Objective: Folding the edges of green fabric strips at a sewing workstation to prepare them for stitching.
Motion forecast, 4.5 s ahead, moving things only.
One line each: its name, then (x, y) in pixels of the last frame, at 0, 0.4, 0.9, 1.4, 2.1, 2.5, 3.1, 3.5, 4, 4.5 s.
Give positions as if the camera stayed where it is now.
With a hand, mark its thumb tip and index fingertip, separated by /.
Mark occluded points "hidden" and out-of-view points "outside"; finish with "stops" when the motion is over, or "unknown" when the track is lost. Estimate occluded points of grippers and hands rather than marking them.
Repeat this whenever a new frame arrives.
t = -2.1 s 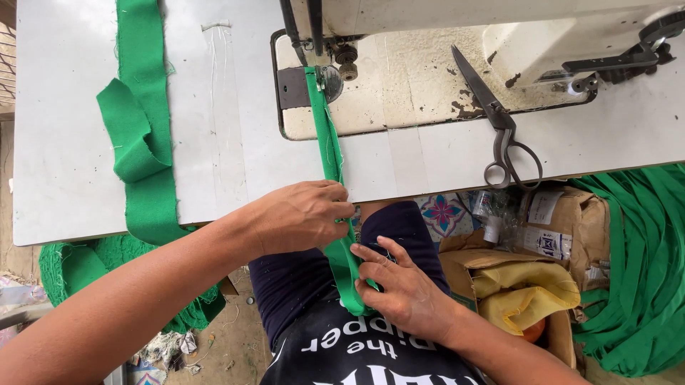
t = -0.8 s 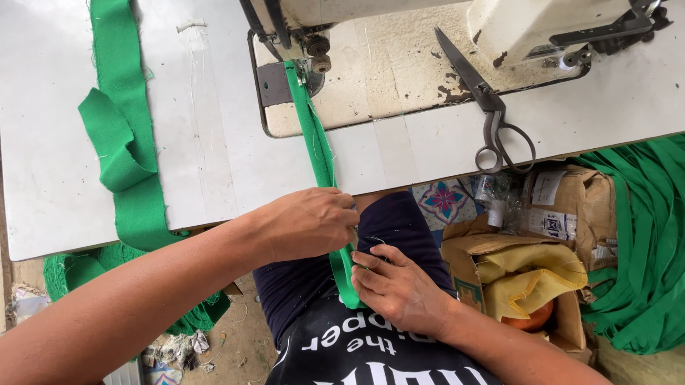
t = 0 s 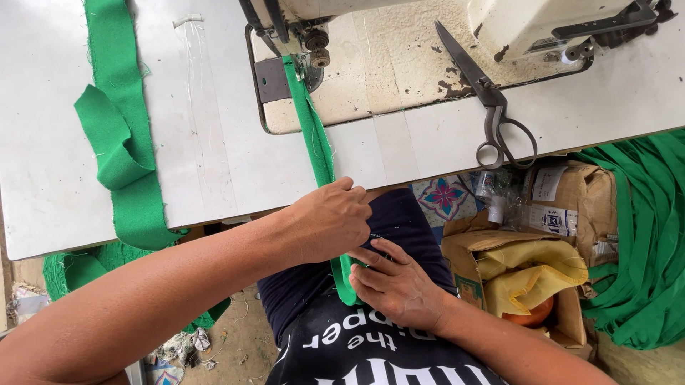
folded green fabric strip: (324, 171) (318, 171) (322, 183) (319, 180) (321, 189) (321, 187) (321, 188) (320, 195) (318, 192) (322, 201)
left hand: (359, 232)/(342, 240) (349, 231)/(339, 240) (312, 167)/(305, 169) (313, 154)/(295, 166) (321, 163)/(306, 174) (304, 159)/(292, 174) (317, 171)/(303, 181) (323, 172)/(301, 186) (315, 168)/(302, 181) (324, 178)/(306, 186)
right hand: (357, 275)/(354, 280) (346, 279)/(345, 281) (340, 261)/(343, 272) (338, 256)/(344, 271) (342, 259)/(353, 270) (341, 261)/(354, 273) (337, 264)/(354, 279) (333, 270)/(350, 282) (340, 269)/(354, 279) (340, 274)/(344, 278)

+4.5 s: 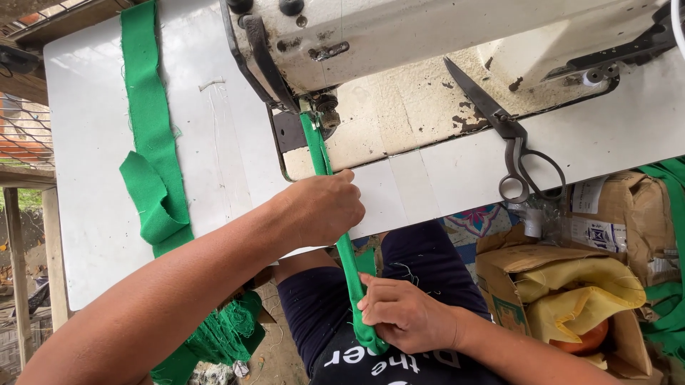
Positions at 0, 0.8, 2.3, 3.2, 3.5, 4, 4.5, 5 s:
folded green fabric strip: (345, 244) (337, 218) (337, 220) (329, 221) (328, 219) (333, 226) (330, 228) (328, 217)
left hand: (346, 219)/(328, 229) (293, 161)/(307, 164) (330, 163)/(310, 180) (317, 178)/(306, 160) (323, 182)/(315, 157) (332, 206)/(326, 174) (332, 206)/(323, 175) (307, 163)/(320, 162)
right hand: (367, 318)/(370, 325) (359, 309)/(364, 315) (353, 317)/(359, 326) (341, 323)/(351, 333) (338, 315)/(348, 326) (342, 320)/(351, 329) (340, 322)/(345, 330) (337, 300)/(347, 309)

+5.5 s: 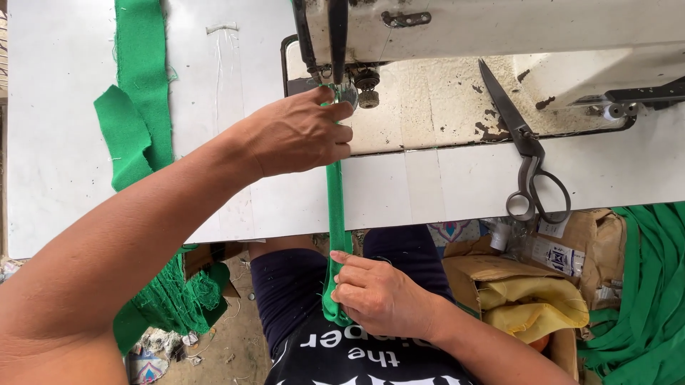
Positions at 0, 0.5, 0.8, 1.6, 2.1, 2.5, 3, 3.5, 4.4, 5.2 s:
folded green fabric strip: (335, 198) (334, 198) (332, 206) (331, 186) (333, 186) (331, 177) (328, 143) (327, 145) (331, 153) (341, 190)
left hand: (336, 139)/(318, 150) (337, 149)/(322, 149) (338, 186)/(334, 162) (339, 191)/(331, 163) (336, 196)/(333, 170) (337, 213)/(330, 189) (333, 155)/(330, 126) (333, 169)/(326, 155) (316, 129)/(317, 110) (345, 294)/(346, 300)
right hand: (336, 287)/(344, 302) (332, 291)/(344, 306) (328, 295)/(335, 303) (335, 273)/(337, 279) (342, 273)/(342, 277) (337, 265)/(337, 269) (333, 202)/(333, 201) (332, 185)/(329, 185) (344, 167)/(339, 150) (343, 330)/(335, 312)

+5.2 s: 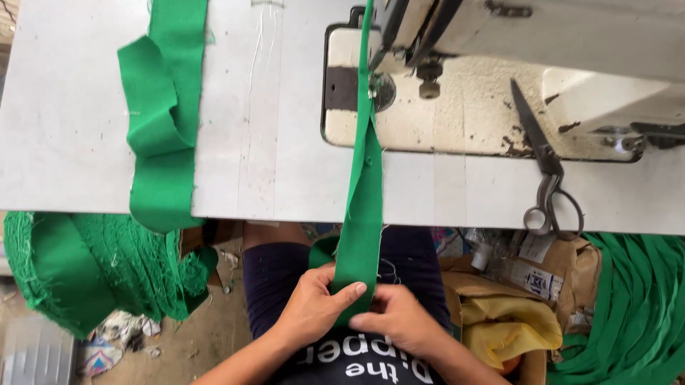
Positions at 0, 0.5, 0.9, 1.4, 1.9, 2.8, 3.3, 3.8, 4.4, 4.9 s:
folded green fabric strip: (366, 182) (369, 202) (369, 205) (371, 207) (366, 210) (366, 204) (366, 198) (369, 204) (374, 178) (374, 172)
left hand: (363, 285)/(361, 292) (378, 327)/(377, 299) (361, 314)/(361, 315) (351, 315)/(359, 311) (354, 327)/(345, 345) (359, 331)/(349, 343) (346, 328)/(349, 315) (360, 336)/(360, 319) (377, 248)/(354, 253) (386, 247)/(360, 252)
right hand: (351, 323)/(343, 305) (382, 315)/(374, 308) (373, 309)/(379, 327) (374, 313)/(383, 328) (368, 327)/(373, 337) (365, 327)/(372, 336) (383, 335)/(361, 328) (368, 322)/(357, 307) (371, 307)/(367, 304) (371, 306)/(368, 304)

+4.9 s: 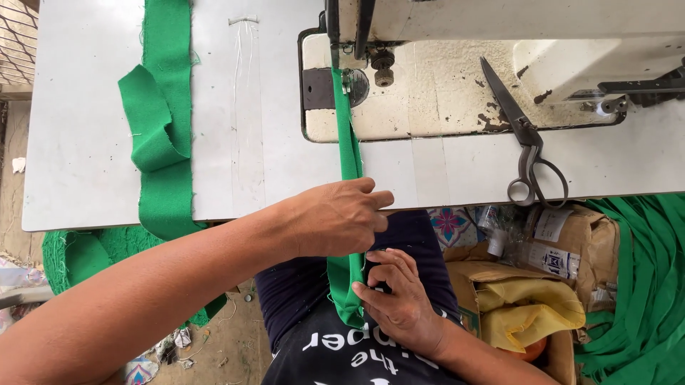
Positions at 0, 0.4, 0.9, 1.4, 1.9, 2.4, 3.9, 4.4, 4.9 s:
folded green fabric strip: (350, 166) (350, 170) (353, 170) (348, 158) (351, 198) (350, 202) (352, 188) (352, 177) (354, 177)
left hand: (369, 234)/(344, 241) (363, 231)/(339, 241) (369, 234)/(354, 245) (364, 215)/(353, 224) (356, 186)/(335, 185) (346, 179)/(329, 189) (362, 169)/(340, 172) (349, 124)/(334, 134) (353, 124)/(330, 137)
right hand: (361, 292)/(355, 289) (369, 281)/(367, 280) (372, 289)/(364, 288) (353, 278)/(352, 282) (352, 269)/(353, 274) (352, 268)/(371, 280) (347, 270)/(361, 277) stops

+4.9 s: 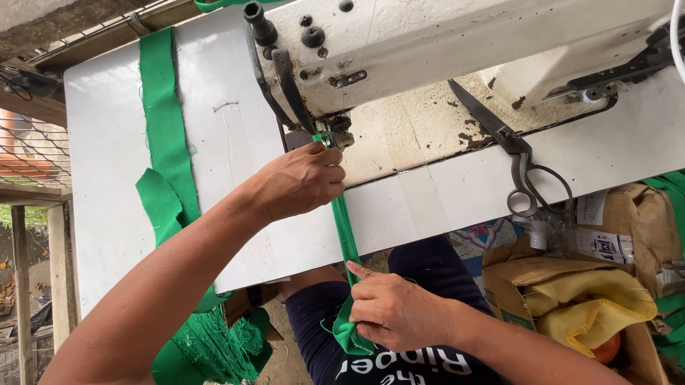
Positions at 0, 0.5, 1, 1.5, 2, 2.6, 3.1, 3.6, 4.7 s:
folded green fabric strip: (345, 227) (344, 229) (343, 234) (327, 229) (336, 225) (330, 205) (331, 209) (328, 183) (331, 190)
left hand: (336, 174)/(317, 193) (341, 185)/(339, 185) (346, 211)/(337, 188) (331, 196)/(325, 174) (338, 210)/(337, 190) (330, 189)/(330, 173) (327, 193)/(327, 183) (329, 186)/(327, 174) (317, 156)/(320, 154)
right hand: (355, 317)/(366, 328) (353, 323)/(358, 329) (360, 316)/(360, 322) (332, 299)/(337, 303) (354, 288)/(348, 284) (326, 256)/(329, 257) (336, 250)/(335, 246) (330, 218)/(328, 216) (334, 172)/(334, 172)

